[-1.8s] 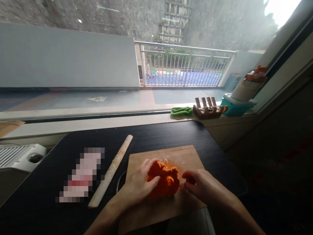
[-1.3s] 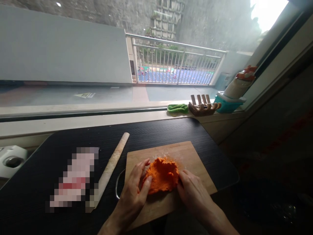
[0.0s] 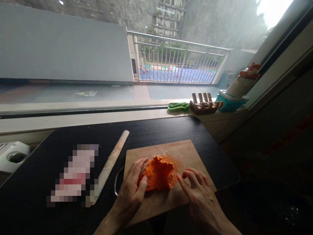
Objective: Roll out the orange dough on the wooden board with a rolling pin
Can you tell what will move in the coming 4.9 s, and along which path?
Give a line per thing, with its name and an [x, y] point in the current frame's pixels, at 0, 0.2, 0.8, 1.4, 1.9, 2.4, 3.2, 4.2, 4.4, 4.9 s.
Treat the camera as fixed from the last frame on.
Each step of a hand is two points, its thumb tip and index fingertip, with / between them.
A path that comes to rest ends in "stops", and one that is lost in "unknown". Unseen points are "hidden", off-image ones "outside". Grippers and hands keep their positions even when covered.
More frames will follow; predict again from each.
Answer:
orange dough: [158, 173] [158, 173] [158, 173] [149, 162] [163, 166] [162, 167] [166, 166] [162, 166] stops
left hand: [144, 176]/[148, 160] [146, 177]/[149, 160] [144, 181]/[143, 163] [143, 165]/[139, 154] [157, 164]/[156, 155] [161, 160]/[161, 155] [160, 155]/[163, 150] [158, 157]/[160, 152] [161, 161]/[164, 156] [160, 158]/[163, 156]
right hand: [188, 193]/[175, 178] [186, 193]/[177, 180] [172, 193]/[171, 182] [162, 176]/[156, 173] [175, 168]/[173, 156] [171, 156]/[168, 155] [172, 148]/[168, 150] [172, 157]/[169, 154] [171, 155]/[168, 154] [169, 156]/[166, 159]

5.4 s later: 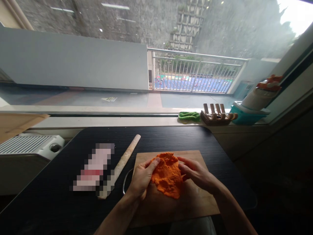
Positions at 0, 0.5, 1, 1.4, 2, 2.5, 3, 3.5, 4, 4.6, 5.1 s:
orange dough: [167, 174] [170, 179] [170, 175] [169, 158] [167, 160] [163, 165] [170, 173] [168, 177] stops
wooden rolling pin: [121, 166] [121, 166] [121, 166] [121, 166] [121, 166] [121, 166] [121, 166] [121, 163] [150, 151] [182, 158] [183, 150]
left hand: [163, 159]/[164, 158] [169, 163]/[169, 159] [167, 161]/[169, 158] [167, 155]/[167, 151] [158, 167]/[160, 158] [161, 169]/[163, 166] [146, 165]/[145, 158] [126, 164]/[127, 153] [153, 150]/[149, 140] [153, 146]/[154, 152] [161, 151]/[162, 153]
right hand: [177, 166]/[169, 163] [174, 170]/[172, 172] [175, 161]/[170, 165] [181, 157]/[179, 158] [181, 158]/[178, 151] [178, 170]/[175, 160] [181, 175]/[183, 160] [174, 175]/[171, 176] [172, 162]/[169, 153] [186, 157]/[185, 167] [181, 156]/[178, 152]

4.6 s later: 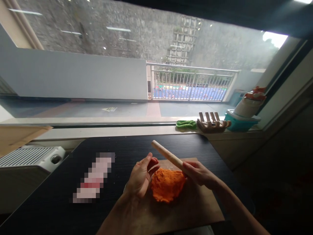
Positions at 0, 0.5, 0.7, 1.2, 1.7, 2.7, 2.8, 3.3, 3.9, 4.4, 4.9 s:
wooden rolling pin: [180, 164] [181, 157] [168, 155] [166, 157] [166, 157] [166, 157] [166, 157] [165, 157] [197, 171] [192, 183] [192, 183]
green cloth: [186, 125] [186, 125] [186, 125] [185, 123] [180, 118] [157, 138] [159, 138] [166, 133] stops
left hand: [153, 154]/[154, 160] [160, 159]/[162, 161] [156, 155]/[160, 155] [156, 152]/[158, 149] [156, 141]/[155, 138] [157, 135]/[158, 135] [158, 140]/[157, 136] [157, 197]/[164, 185] [166, 204]/[169, 188] [165, 203]/[168, 190] [165, 202]/[168, 190]
right hand: [184, 163]/[184, 174] [180, 163]/[177, 160] [176, 159]/[171, 156] [180, 128]/[180, 125] [183, 116]/[183, 116] [159, 143]/[157, 141] [162, 138]/[161, 139] [165, 156]/[165, 155] [194, 171]/[190, 167] [191, 179]/[189, 174] [191, 180]/[188, 175]

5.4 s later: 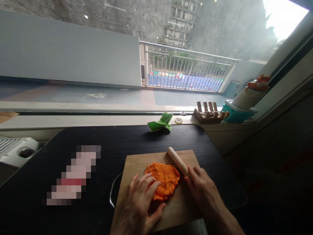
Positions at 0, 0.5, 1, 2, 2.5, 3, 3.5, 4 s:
wooden rolling pin: [190, 177] [191, 179] [180, 182] [181, 187] [185, 183] [187, 171] [168, 160] [168, 159]
right hand: [187, 176]/[185, 169] [185, 180]/[182, 173] [182, 181]/[180, 173] [180, 186]/[177, 176] [185, 182]/[183, 177] [182, 176]/[181, 177] [169, 164]/[163, 160] [170, 161]/[164, 159]

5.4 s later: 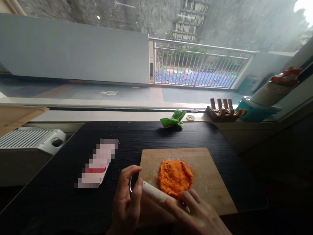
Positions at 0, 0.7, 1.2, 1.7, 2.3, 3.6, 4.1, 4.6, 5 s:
orange dough: [175, 177] [175, 177] [175, 177] [175, 177] [173, 165] [172, 166] [177, 171] stops
wooden rolling pin: [180, 208] [192, 195] [204, 187] [202, 179] [202, 172] [193, 163] [178, 147] [173, 148] [173, 148]
wooden cutting board: [180, 181] [180, 179] [181, 176] [178, 174] [176, 173] [176, 172] [178, 173] [178, 174] [180, 174]
left hand: [139, 181]/[140, 170] [152, 177]/[150, 161] [156, 177]/[153, 161] [153, 172]/[150, 158] [157, 170]/[157, 157] [163, 175]/[156, 155] [160, 187]/[154, 166] [156, 186]/[154, 172] [153, 184]/[153, 175]
right hand: [181, 211]/[166, 194] [195, 207]/[179, 194] [204, 195]/[188, 187] [206, 183]/[192, 176] [196, 172]/[193, 160] [192, 164]/[185, 156] [181, 149]/[171, 146] [179, 148]/[167, 146] [178, 147]/[171, 150]

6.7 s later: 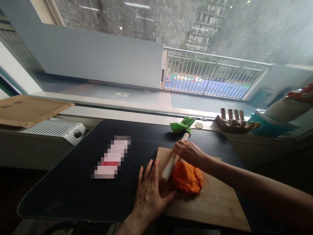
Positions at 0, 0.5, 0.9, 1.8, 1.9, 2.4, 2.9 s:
wooden rolling pin: [176, 157] [201, 163] [207, 178] [212, 175] [209, 170] [203, 174] [202, 167]
left hand: [171, 191]/[158, 161] [169, 187]/[160, 160] [168, 186]/[160, 161] [170, 185]/[162, 160] [173, 183]/[165, 158] [173, 185]/[178, 168] [190, 186]/[193, 168]
right hand: [180, 152]/[179, 154] [207, 165]/[198, 160] [213, 177]/[204, 167] [219, 184]/[205, 167] [216, 181]/[202, 167] [204, 176]/[201, 174] [209, 171]/[199, 166]

